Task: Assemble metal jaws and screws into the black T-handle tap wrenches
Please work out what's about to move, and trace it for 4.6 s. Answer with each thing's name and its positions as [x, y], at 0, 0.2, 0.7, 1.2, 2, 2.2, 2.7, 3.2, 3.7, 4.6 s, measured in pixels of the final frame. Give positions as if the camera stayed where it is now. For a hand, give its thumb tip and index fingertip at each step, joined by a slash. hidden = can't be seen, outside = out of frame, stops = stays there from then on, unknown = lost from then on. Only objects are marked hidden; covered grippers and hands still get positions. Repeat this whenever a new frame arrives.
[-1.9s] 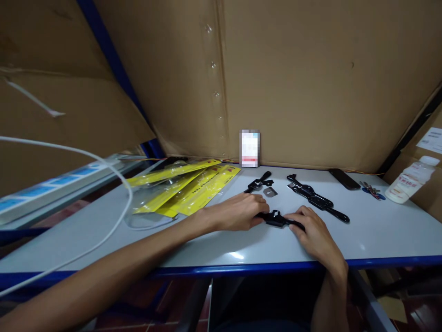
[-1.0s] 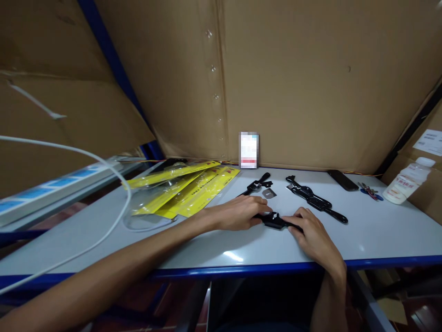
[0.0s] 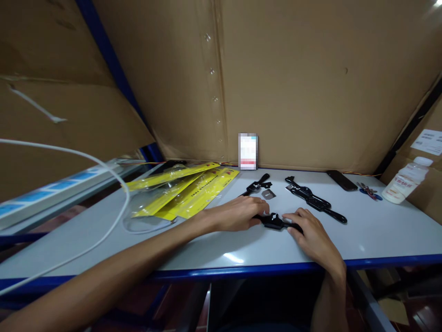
left hand: [257, 221]/[265, 219] [257, 220]/[265, 216] [268, 215]/[277, 224] [273, 215]/[278, 213] [263, 210]/[276, 210] stops

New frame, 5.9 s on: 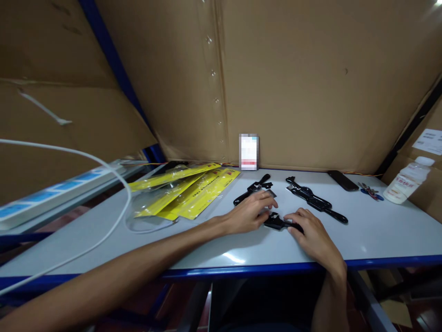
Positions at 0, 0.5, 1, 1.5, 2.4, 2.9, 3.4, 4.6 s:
left hand: [266, 210]/[277, 210] [264, 211]/[275, 210] [265, 210]/[275, 210] [269, 215]/[279, 221] [259, 208]/[267, 215] [263, 209]/[270, 214] [270, 216]/[279, 219] [273, 216]/[275, 217]

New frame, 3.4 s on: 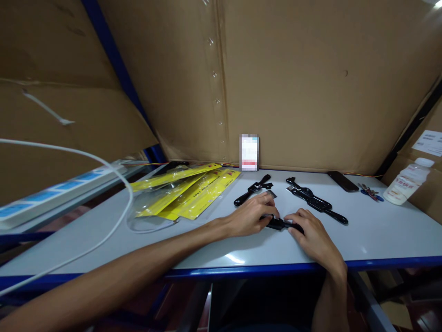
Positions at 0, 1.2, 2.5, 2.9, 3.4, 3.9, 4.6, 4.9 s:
left hand: [271, 216]/[280, 220] [273, 217]/[276, 217] [270, 212]/[269, 217] [268, 230]/[262, 221] [266, 225]/[261, 224] [262, 218]/[261, 224] [272, 217]/[279, 220] [274, 218]/[280, 221]

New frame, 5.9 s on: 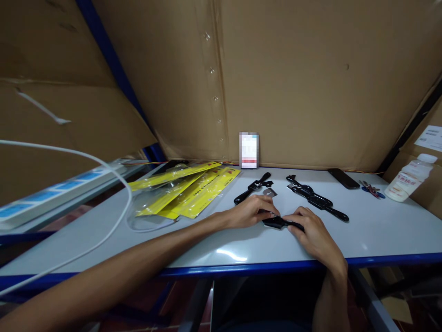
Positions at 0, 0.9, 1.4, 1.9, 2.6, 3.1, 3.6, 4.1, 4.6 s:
black two-handled wrench body: [276, 222] [286, 204] [276, 197] [273, 187] stops
black two-handled wrench body: [318, 201] [318, 201] [316, 200] [309, 205] [289, 217] [288, 217] [293, 219] stops
slotted silver metal jaw plate: hidden hidden hidden hidden [293, 187] [293, 187] [289, 192] [278, 196] [277, 197]
left hand: [277, 215]/[281, 219] [273, 210]/[283, 207] [281, 233]/[286, 223] [273, 213]/[276, 204] [278, 221]/[285, 216] [286, 203]/[294, 195] [285, 195]/[288, 195] [279, 203]/[279, 194] [275, 191]/[281, 194]
right hand: [291, 227]/[279, 219] [297, 218]/[292, 210] [318, 216]/[317, 206] [326, 222]/[313, 212] [304, 223]/[293, 221] [307, 226]/[298, 222] [311, 229]/[303, 225] [315, 229]/[307, 226] [312, 227]/[304, 224]

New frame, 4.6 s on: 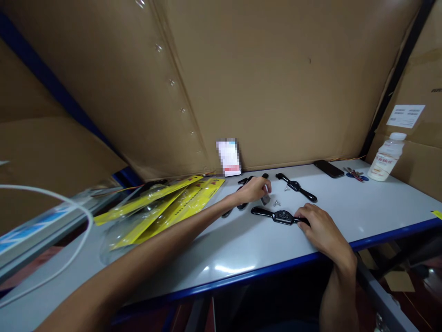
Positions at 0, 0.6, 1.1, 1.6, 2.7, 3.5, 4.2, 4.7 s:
slotted silver metal jaw plate: [265, 198] [248, 207] [277, 208] [283, 213] [277, 216] stops
left hand: [263, 193]/[269, 194] [242, 207]/[248, 211] [272, 205]/[274, 212] [278, 208]/[283, 214] [270, 203]/[276, 204] [260, 169]/[267, 171] [238, 184]/[248, 181] [239, 191]/[239, 186]
right hand: [302, 221]/[294, 220] [302, 222]/[293, 221] [302, 221]/[293, 220] [300, 221]/[290, 219] [298, 222]/[280, 218] stops

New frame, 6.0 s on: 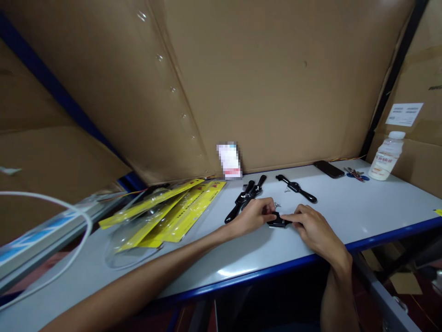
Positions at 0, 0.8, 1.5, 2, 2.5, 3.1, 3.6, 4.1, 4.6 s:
left hand: [274, 216]/[271, 216] [278, 228]/[280, 218] [272, 214]/[276, 205] [274, 203]/[275, 207] [279, 214]/[278, 217] [277, 211]/[278, 216] [275, 212]/[275, 216] [274, 212]/[274, 210] [272, 212]/[280, 214]
right hand: [297, 223]/[279, 216] [301, 222]/[280, 219] [300, 223]/[279, 218] [299, 223]/[279, 219] [299, 222]/[279, 220] [295, 221]/[288, 220] stops

